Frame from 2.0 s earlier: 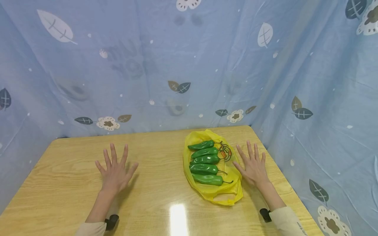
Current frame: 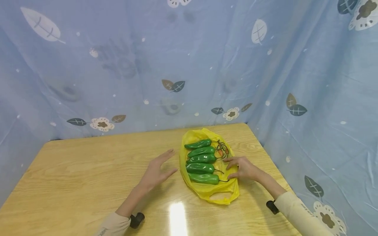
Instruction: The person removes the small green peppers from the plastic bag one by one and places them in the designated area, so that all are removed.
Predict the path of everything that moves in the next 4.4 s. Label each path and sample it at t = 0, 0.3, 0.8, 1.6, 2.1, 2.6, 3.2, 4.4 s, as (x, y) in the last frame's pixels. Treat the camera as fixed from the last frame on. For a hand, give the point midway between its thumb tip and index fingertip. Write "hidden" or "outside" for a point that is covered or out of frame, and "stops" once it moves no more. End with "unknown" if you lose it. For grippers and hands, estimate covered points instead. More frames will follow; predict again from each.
light green pepper: (205, 179) (205, 179) (206, 179) (208, 179) (208, 180) (203, 170) (184, 174) (161, 197)
left hand: (176, 161) (194, 169) (204, 181) (205, 181) (206, 180) (201, 173) (182, 176) (158, 199)

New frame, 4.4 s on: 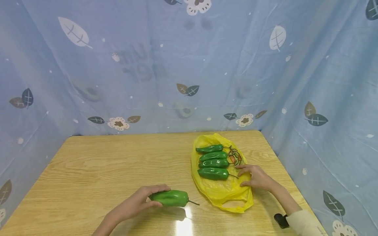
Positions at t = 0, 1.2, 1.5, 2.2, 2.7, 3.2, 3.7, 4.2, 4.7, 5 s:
light green pepper: (170, 198) (167, 175) (166, 170) (163, 153) (163, 148) stops
left hand: (167, 200) (164, 176) (163, 170) (161, 156) (161, 149) (161, 150) (159, 147) (159, 141) (164, 148) (169, 155)

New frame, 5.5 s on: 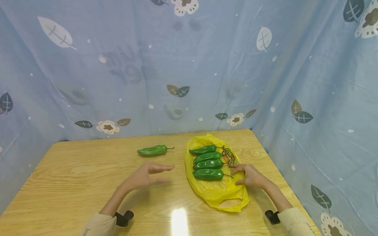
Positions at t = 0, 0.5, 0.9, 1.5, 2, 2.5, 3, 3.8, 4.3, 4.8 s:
dark green pepper: (209, 174) (209, 174) (209, 174) (209, 174) (209, 174) (212, 176) (215, 179) (214, 175) (212, 175) (204, 188)
left hand: (171, 175) (177, 200) (182, 206) (203, 197) (209, 179) (211, 178) (212, 181) (210, 177) (209, 178) (199, 192)

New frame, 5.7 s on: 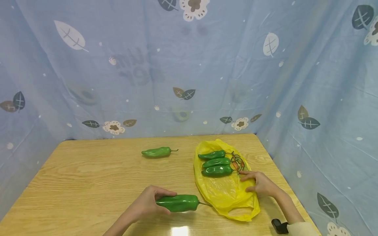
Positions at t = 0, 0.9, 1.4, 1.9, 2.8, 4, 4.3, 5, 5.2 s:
dark green pepper: (179, 203) (171, 196) (167, 188) (163, 173) (163, 167) (161, 164) (160, 164) (157, 162) (157, 162)
left hand: (175, 206) (168, 200) (163, 190) (160, 176) (159, 169) (158, 165) (157, 164) stops

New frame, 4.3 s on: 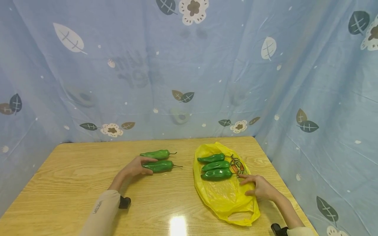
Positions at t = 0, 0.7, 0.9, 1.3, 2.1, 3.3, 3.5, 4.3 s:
left hand: (156, 167) (153, 167) (153, 167) (150, 166) (141, 164) (149, 180) (153, 183) (173, 190)

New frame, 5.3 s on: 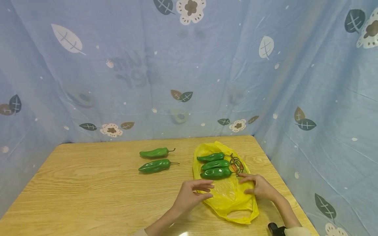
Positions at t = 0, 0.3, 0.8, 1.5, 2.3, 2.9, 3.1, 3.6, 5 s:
dark green pepper: (216, 173) (216, 173) (216, 173) (220, 172) (218, 167) (215, 167) (214, 168) (211, 178) (195, 216)
left hand: (214, 190) (224, 192) (221, 178) (217, 174) (216, 169) (211, 169) (209, 172) (208, 181) (192, 217)

